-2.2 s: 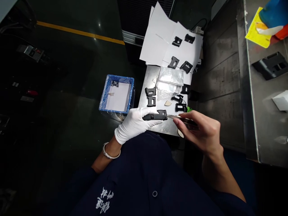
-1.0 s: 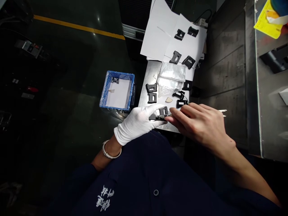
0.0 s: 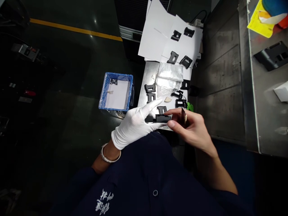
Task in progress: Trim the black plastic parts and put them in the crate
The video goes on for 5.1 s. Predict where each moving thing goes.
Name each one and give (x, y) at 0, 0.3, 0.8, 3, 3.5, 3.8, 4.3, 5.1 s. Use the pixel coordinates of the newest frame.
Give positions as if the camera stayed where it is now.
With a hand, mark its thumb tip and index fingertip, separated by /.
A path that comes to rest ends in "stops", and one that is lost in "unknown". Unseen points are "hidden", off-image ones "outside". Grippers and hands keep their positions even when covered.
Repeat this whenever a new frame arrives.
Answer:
black plastic part: (158, 119) (155, 121) (153, 136) hidden hidden hidden hidden hidden
black plastic part: (162, 110) (162, 110) (162, 110) (162, 110) (166, 116) (177, 107) (182, 105) (177, 108)
slim metal trimming knife: (184, 117) (175, 121) (172, 144) (161, 201) (171, 115) (176, 114) (193, 111) (209, 111)
left hand: (166, 124)/(164, 100) (159, 123)/(164, 103) (158, 143)/(166, 124) (155, 163)/(153, 165) (133, 129)/(134, 125) (144, 120)/(144, 118) (168, 115)/(164, 111) (181, 115)/(176, 107)
right hand: (168, 121)/(166, 115) (160, 123)/(159, 121) (161, 139)/(159, 137) (161, 187)/(160, 192) (161, 113)/(169, 112) (160, 114)/(167, 111) (178, 113)/(177, 107) (187, 113)/(188, 106)

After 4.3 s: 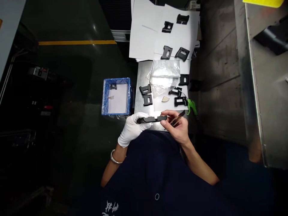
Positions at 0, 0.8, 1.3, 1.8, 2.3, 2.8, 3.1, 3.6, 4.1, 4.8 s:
black plastic part: (152, 119) (155, 120) (152, 116) (150, 115) stops
slim metal trimming knife: (178, 118) (185, 123) (184, 110) (166, 116) (162, 113) stops
left hand: (152, 123)/(149, 119) (160, 127)/(155, 118) (156, 122)/(149, 114) (154, 120)/(148, 112) stops
right hand: (161, 122)/(162, 114) (162, 125)/(164, 117) (181, 118)/(179, 114) (164, 120)/(164, 113) (163, 116)/(165, 112) (160, 118)/(163, 113) (161, 116)/(163, 111) (162, 115)/(164, 112) (161, 117)/(164, 113) (160, 117)/(164, 113)

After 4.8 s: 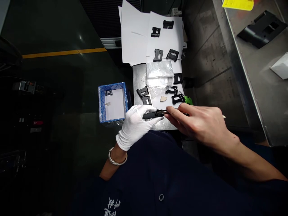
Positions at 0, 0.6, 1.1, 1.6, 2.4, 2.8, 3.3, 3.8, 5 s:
left hand: (162, 117)/(155, 110) (160, 117)/(154, 110) (159, 117)/(153, 110) (158, 116)/(152, 109) (159, 118)/(153, 111) (159, 117)/(153, 109) (158, 116)/(151, 108) (157, 115)/(151, 108) (155, 112)/(152, 107)
right hand: (170, 115)/(172, 111) (175, 112)/(172, 110) (175, 114)/(172, 112) (174, 116)/(170, 113) (175, 117)/(171, 114) (172, 118)/(172, 116) (170, 117)/(168, 114) (172, 115)/(167, 111) (161, 117)/(166, 122)

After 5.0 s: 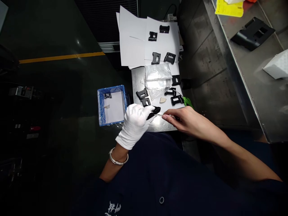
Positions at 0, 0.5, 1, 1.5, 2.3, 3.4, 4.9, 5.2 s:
black plastic part: (153, 112) (153, 114) (153, 119) (154, 117) (155, 119) (156, 110) (144, 115) (143, 109)
slim metal trimming knife: (171, 116) (175, 118) (167, 128) (187, 111) (180, 120) (182, 122) (180, 111) hidden
left hand: (157, 114)/(153, 108) (159, 117)/(153, 110) (159, 121)/(156, 111) (159, 120)/(154, 112) (152, 113)/(153, 116) (158, 120)/(157, 117) (153, 114)/(149, 102) (151, 114)/(144, 99)
right hand: (163, 118)/(167, 123) (165, 122)/(164, 116) (166, 124)/(160, 122) (175, 110)/(179, 115) (166, 120)/(164, 117) (163, 120)/(168, 120) (160, 115)/(158, 110) (156, 120)/(159, 122)

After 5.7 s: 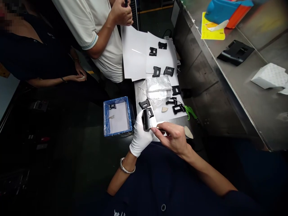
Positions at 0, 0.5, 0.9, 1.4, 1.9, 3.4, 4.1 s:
black plastic part: (146, 120) (150, 124) (152, 129) (155, 130) (157, 143) (169, 130) (149, 150)
slim metal trimming knife: (162, 130) (162, 123) (169, 114) (172, 116) (178, 136) (177, 128) (177, 128)
green air blow gun: (190, 112) (190, 112) (190, 112) (190, 112) (190, 112) (189, 110) (190, 129)
left hand: (155, 125)/(147, 111) (156, 128)/(150, 112) (158, 131)/(153, 115) (160, 132)/(157, 117) (155, 130)/(156, 124) (174, 133)/(167, 136) (154, 152)/(148, 149)
right hand: (153, 129)/(156, 130) (157, 122)/(161, 124) (162, 114)/(166, 116) (167, 115)/(169, 118) (178, 136)/(177, 137) (186, 116)/(192, 112) (189, 136)/(193, 131)

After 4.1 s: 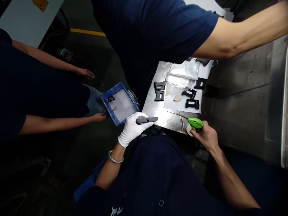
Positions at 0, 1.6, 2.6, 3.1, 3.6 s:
black plastic part: (147, 120) hidden (146, 129) (146, 120) (139, 99)
green air blow gun: (195, 123) (156, 141) (211, 110) (206, 111) (206, 111)
small beige sponge wedge: (177, 98) (177, 98) (177, 98) (178, 98) (176, 86)
left hand: (152, 124)/(147, 119) (130, 152)/(130, 149) (145, 125)/(146, 129) (142, 115)/(144, 121) (137, 96)/(135, 104)
right hand: (191, 130)/(198, 127) (164, 144)/(161, 138) (205, 116)/(212, 113) (185, 95)/(184, 92) (178, 81)/(181, 83)

